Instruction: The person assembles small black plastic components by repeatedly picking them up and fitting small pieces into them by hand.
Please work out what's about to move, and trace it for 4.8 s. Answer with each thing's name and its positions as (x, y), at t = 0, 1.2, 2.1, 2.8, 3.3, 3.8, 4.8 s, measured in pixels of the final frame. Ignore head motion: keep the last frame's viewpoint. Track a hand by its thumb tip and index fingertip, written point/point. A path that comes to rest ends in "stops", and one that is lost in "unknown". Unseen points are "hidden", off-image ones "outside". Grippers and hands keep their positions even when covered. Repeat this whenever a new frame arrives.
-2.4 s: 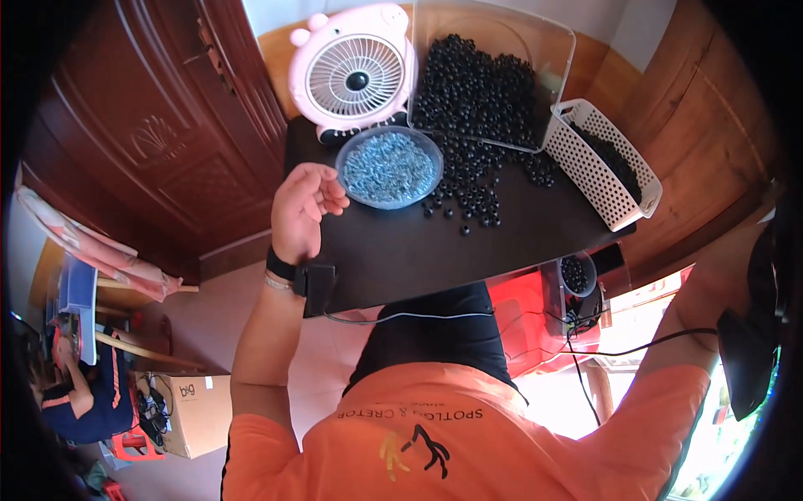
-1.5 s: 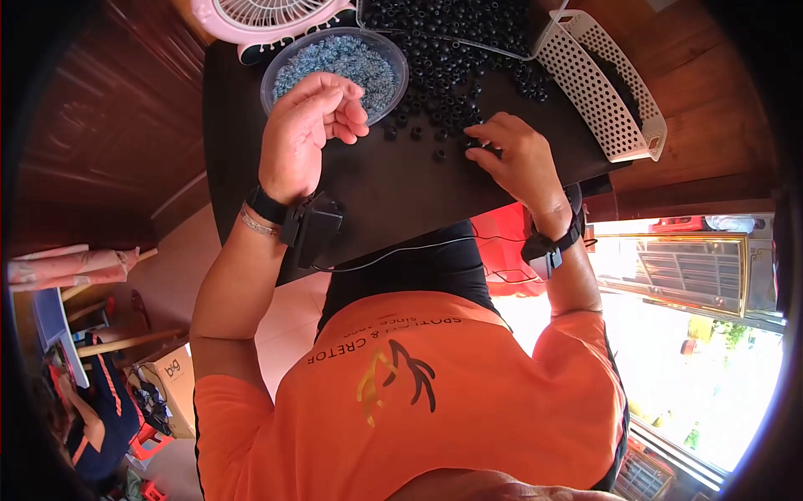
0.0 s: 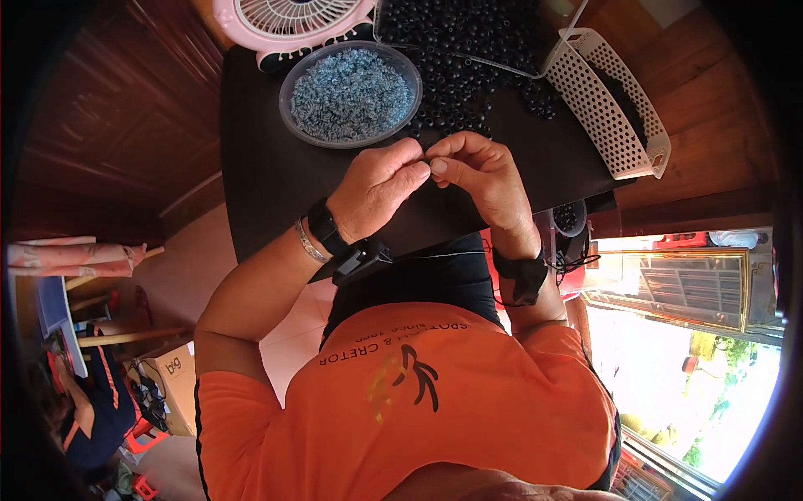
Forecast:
small round black plastic component: (427, 162) hidden hidden hidden (131, 341) (175, 359) (257, 284)
left hand: (425, 168)/(417, 181) (424, 177)/(411, 178) (411, 164)/(410, 170) (244, 79)/(262, 92) (126, 344)/(134, 333) (172, 366)/(179, 357) (248, 290)/(262, 281)
right hand: (436, 165)/(431, 157) (430, 186)/(428, 175) (445, 180)/(438, 171) (457, 162)/(456, 155) (461, 139)/(458, 130) (353, 76)/(331, 59) (349, 75)/(352, 71)

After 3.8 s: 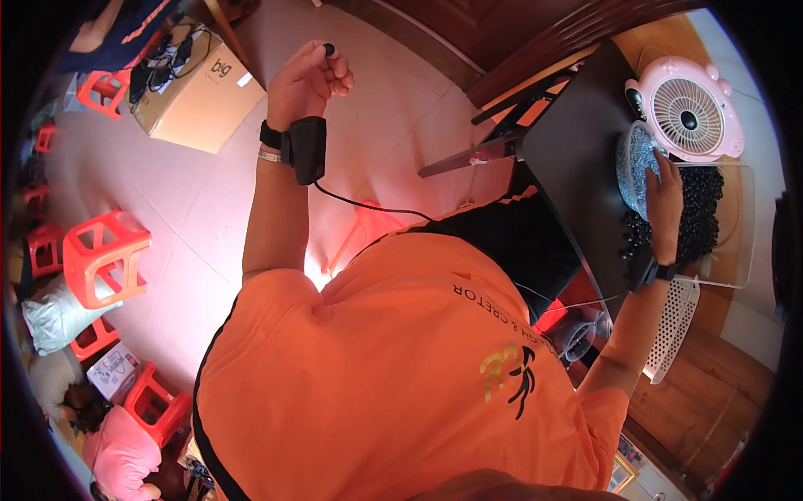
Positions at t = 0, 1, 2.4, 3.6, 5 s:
small round black plastic component: (329, 50) (550, 154) hidden (657, 159) (658, 165)
left hand: (316, 49)/(334, 56) (547, 148)/(548, 156) (655, 191)/(652, 185) (656, 150)/(655, 160) (660, 160)/(655, 167)
right hand: (652, 169)/(657, 150) (645, 161)/(645, 159) (667, 177)/(658, 166) (658, 178)/(664, 177) (654, 175)/(647, 175)

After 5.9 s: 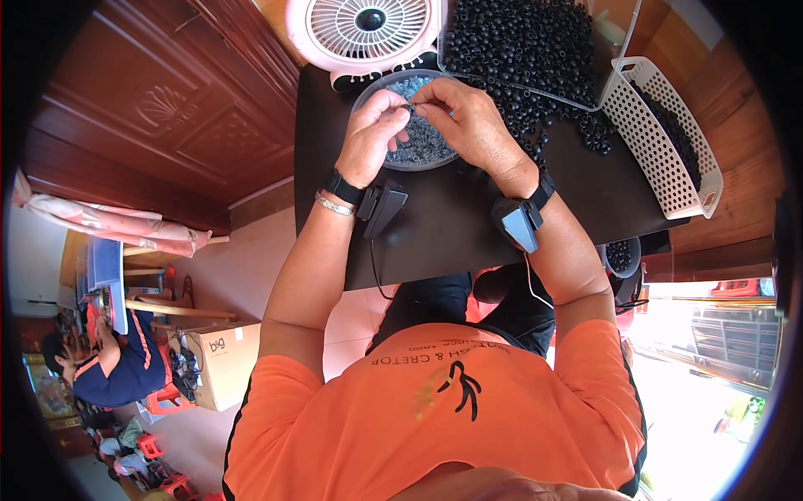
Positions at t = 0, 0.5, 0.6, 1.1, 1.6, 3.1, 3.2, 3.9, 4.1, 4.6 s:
small round black plastic component: (408, 109) (329, 104) (289, 130) (264, 239) hidden (343, 237) (343, 237) (346, 233) stops
left hand: (405, 110)/(408, 112) (323, 108)/(337, 105) (283, 138)/(298, 136) (260, 241)/(261, 235) (279, 212)/(280, 208) (335, 238)/(346, 244) (336, 237)/(346, 244) (351, 233)/(360, 237) stops
right hand: (424, 110)/(424, 102) (397, 126)/(386, 113) (404, 108)/(399, 98) (404, 96)/(407, 93) (407, 98)/(409, 90) (569, 201)/(583, 174) (569, 200)/(582, 173) (565, 186)/(573, 167) (567, 187)/(573, 170) (566, 189)/(571, 175)

